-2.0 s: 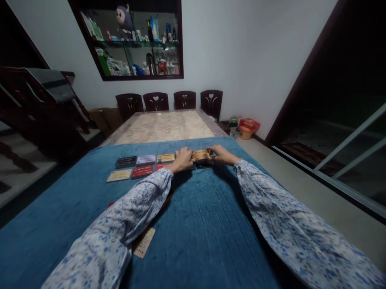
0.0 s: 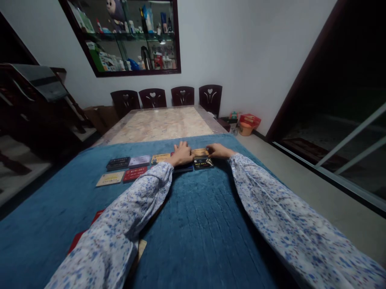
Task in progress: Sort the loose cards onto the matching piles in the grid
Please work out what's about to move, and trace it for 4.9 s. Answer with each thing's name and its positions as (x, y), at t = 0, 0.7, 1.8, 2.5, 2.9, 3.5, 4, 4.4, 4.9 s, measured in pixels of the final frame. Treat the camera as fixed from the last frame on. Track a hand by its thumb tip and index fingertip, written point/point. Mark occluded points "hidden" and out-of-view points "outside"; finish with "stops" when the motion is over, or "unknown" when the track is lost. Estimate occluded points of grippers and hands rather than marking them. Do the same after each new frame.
yellow-gold card with black stripe: hidden (156, 209) (156, 209) (153, 211) (155, 213) (160, 210) (160, 205) (163, 200) (167, 197)
left hand: (194, 155)/(191, 155) (177, 160)/(178, 161) (152, 207)/(150, 206) (156, 216)/(150, 210) (157, 217)/(156, 210) (156, 217)/(158, 208) (152, 206)/(155, 209) (154, 202)/(156, 197) (158, 200)/(161, 190)
right hand: (210, 157)/(205, 153) (205, 157)/(205, 157) (170, 198)/(162, 186) (168, 207)/(158, 195) (173, 206)/(164, 199) (177, 204)/(173, 202) (176, 190)/(173, 192) (181, 187)/(175, 189) (183, 183)/(177, 183)

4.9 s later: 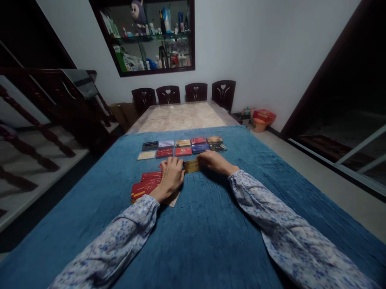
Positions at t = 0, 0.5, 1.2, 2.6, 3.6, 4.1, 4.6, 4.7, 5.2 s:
yellow-gold card with black stripe: (191, 165) (195, 166) (195, 166) (196, 167) (195, 168) (198, 165) (205, 157) (206, 154) (212, 146)
left hand: (182, 170)/(184, 164) (185, 171)/(187, 163) (185, 171)/(187, 164) (188, 174)/(187, 169) (189, 174)/(188, 169) (191, 173)/(189, 169) (197, 163)/(197, 159) (198, 161)/(198, 157) (205, 152)/(204, 147)
right hand: (201, 161)/(196, 161) (205, 169)/(199, 159) (206, 171)/(200, 159) (205, 172)/(201, 165) (205, 173)/(201, 166) (206, 170)/(202, 162) (213, 161)/(209, 153) (215, 159)/(210, 152) (220, 150)/(216, 144)

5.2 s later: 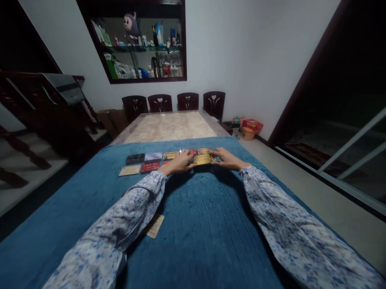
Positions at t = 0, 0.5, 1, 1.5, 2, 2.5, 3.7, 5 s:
yellow-gold card with black stripe: (203, 159) (205, 152) stops
left hand: (195, 165)/(194, 160) (198, 158)/(196, 156) (199, 155)/(196, 154) (199, 155)/(196, 155) (199, 156)/(196, 152) (200, 156)/(196, 152) (188, 154)/(186, 157) (133, 204)/(134, 206)
right hand: (210, 164)/(207, 157) (213, 157)/(209, 151) (212, 155)/(209, 149) (212, 155)/(209, 151) (212, 155)/(209, 152) (212, 155)/(208, 150) (210, 153)/(210, 154) (156, 203)/(154, 195)

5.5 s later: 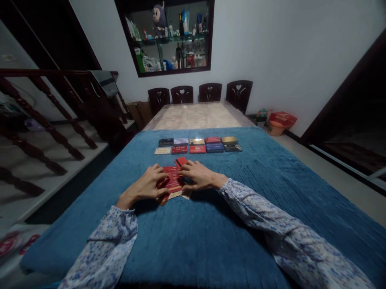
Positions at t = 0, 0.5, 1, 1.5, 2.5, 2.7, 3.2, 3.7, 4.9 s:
dark red card with gold lettering: (173, 183) (174, 184) (174, 182) (176, 173) (180, 171) (180, 171) (178, 170) (178, 169) (180, 166)
left hand: (170, 190)/(168, 185) (172, 193)/(171, 187) (170, 190)/(169, 187) (169, 178)/(173, 180) (169, 171)/(173, 173) (169, 172)/(174, 171) (169, 170)/(174, 164) (169, 170)/(174, 165) (172, 174)/(175, 162)
right hand: (182, 188)/(178, 177) (182, 191)/(181, 183) (182, 184)/(182, 181) (182, 178)/(182, 180) (188, 172)/(187, 173) (189, 172)/(188, 173) (191, 170)/(184, 162) (189, 172)/(183, 162) (190, 172)/(183, 159)

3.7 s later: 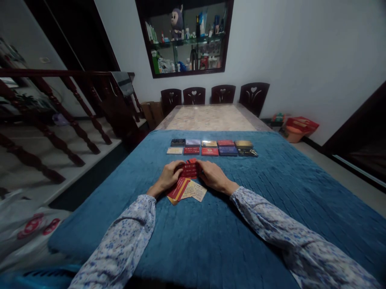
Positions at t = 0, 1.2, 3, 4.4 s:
dark red card with gold lettering: (189, 169) (191, 167) (192, 150) (191, 150)
left hand: (181, 169)/(186, 165) (183, 174)/(187, 162) (186, 155)/(188, 149) (185, 155)/(187, 151)
right hand: (200, 173)/(194, 162) (201, 173)/(195, 160) (200, 154)/(199, 149) (198, 154)/(199, 153)

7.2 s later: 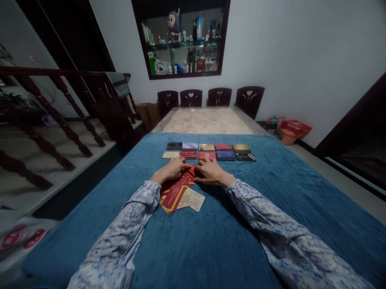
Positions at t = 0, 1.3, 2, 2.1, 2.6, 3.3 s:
bright red card with black stripe: (191, 171) (192, 169) (193, 166) stops
left hand: (183, 171)/(192, 169) (184, 170)/(189, 170) (182, 168)/(188, 168) (182, 168)/(190, 166) stops
right hand: (193, 180)/(196, 172) (200, 173)/(198, 172) (202, 163)/(198, 164) (203, 163)/(198, 162) (203, 168)/(198, 160) (201, 167)/(198, 160)

